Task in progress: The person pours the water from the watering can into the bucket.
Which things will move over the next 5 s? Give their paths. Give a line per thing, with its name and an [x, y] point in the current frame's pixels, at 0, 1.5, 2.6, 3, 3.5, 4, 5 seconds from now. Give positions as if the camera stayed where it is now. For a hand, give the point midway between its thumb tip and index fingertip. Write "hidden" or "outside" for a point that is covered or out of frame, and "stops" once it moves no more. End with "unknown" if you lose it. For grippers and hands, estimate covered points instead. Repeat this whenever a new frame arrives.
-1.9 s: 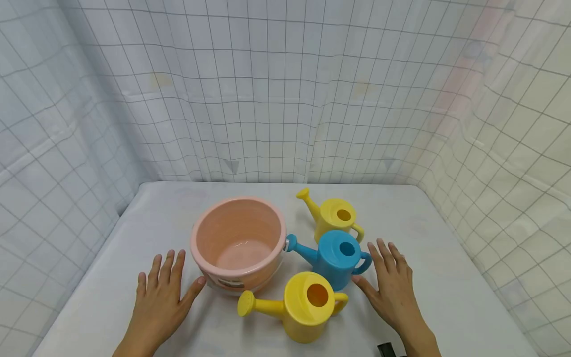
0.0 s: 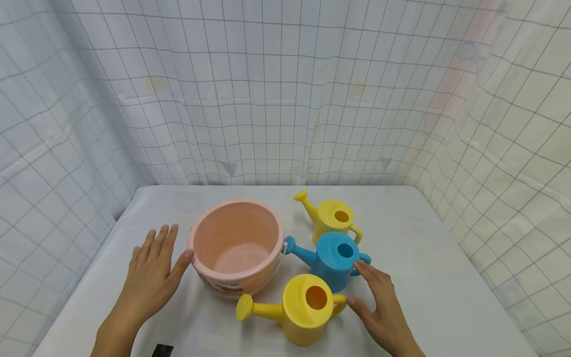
right hand: [340, 277] [325, 292] [321, 293] [322, 294] stops

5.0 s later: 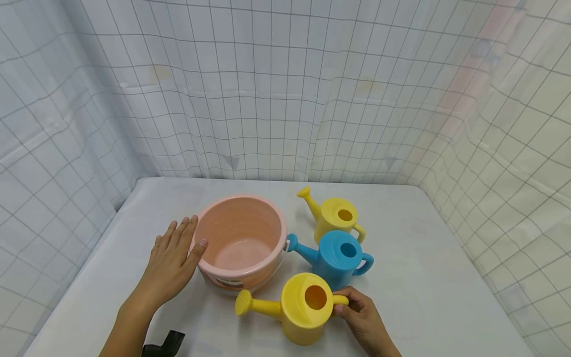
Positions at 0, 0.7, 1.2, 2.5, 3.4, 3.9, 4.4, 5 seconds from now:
large yellow watering can: [305, 308] [305, 313] [309, 308] [332, 265] [329, 231] [324, 221] [319, 216] [316, 208]
right hand: [322, 298] [322, 299] [328, 295] [354, 255] [350, 220] [343, 207] [334, 199] [325, 191]

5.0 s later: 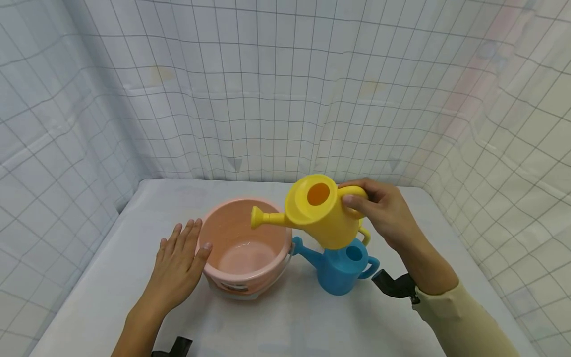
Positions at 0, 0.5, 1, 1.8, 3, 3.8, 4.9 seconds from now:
right hand: [331, 193] [327, 189] [323, 184] [316, 183] stops

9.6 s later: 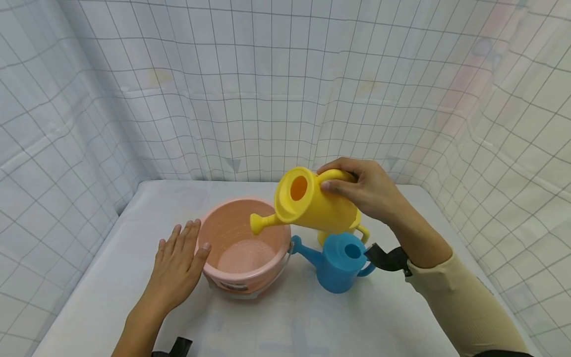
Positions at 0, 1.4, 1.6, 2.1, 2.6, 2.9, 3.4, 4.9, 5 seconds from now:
right hand: [310, 180] [307, 182] [306, 183] [304, 184] [303, 184] [302, 184] [300, 183] [299, 189] [299, 189]

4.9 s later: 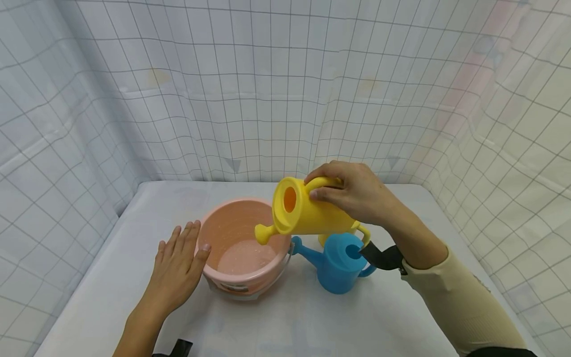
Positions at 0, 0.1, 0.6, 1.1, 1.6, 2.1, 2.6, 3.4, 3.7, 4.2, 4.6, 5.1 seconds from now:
right hand: [299, 190] [299, 190] [299, 191] [299, 192] [299, 193] [299, 193] [299, 193] [306, 189] [311, 186] [318, 187] [324, 190] [332, 195]

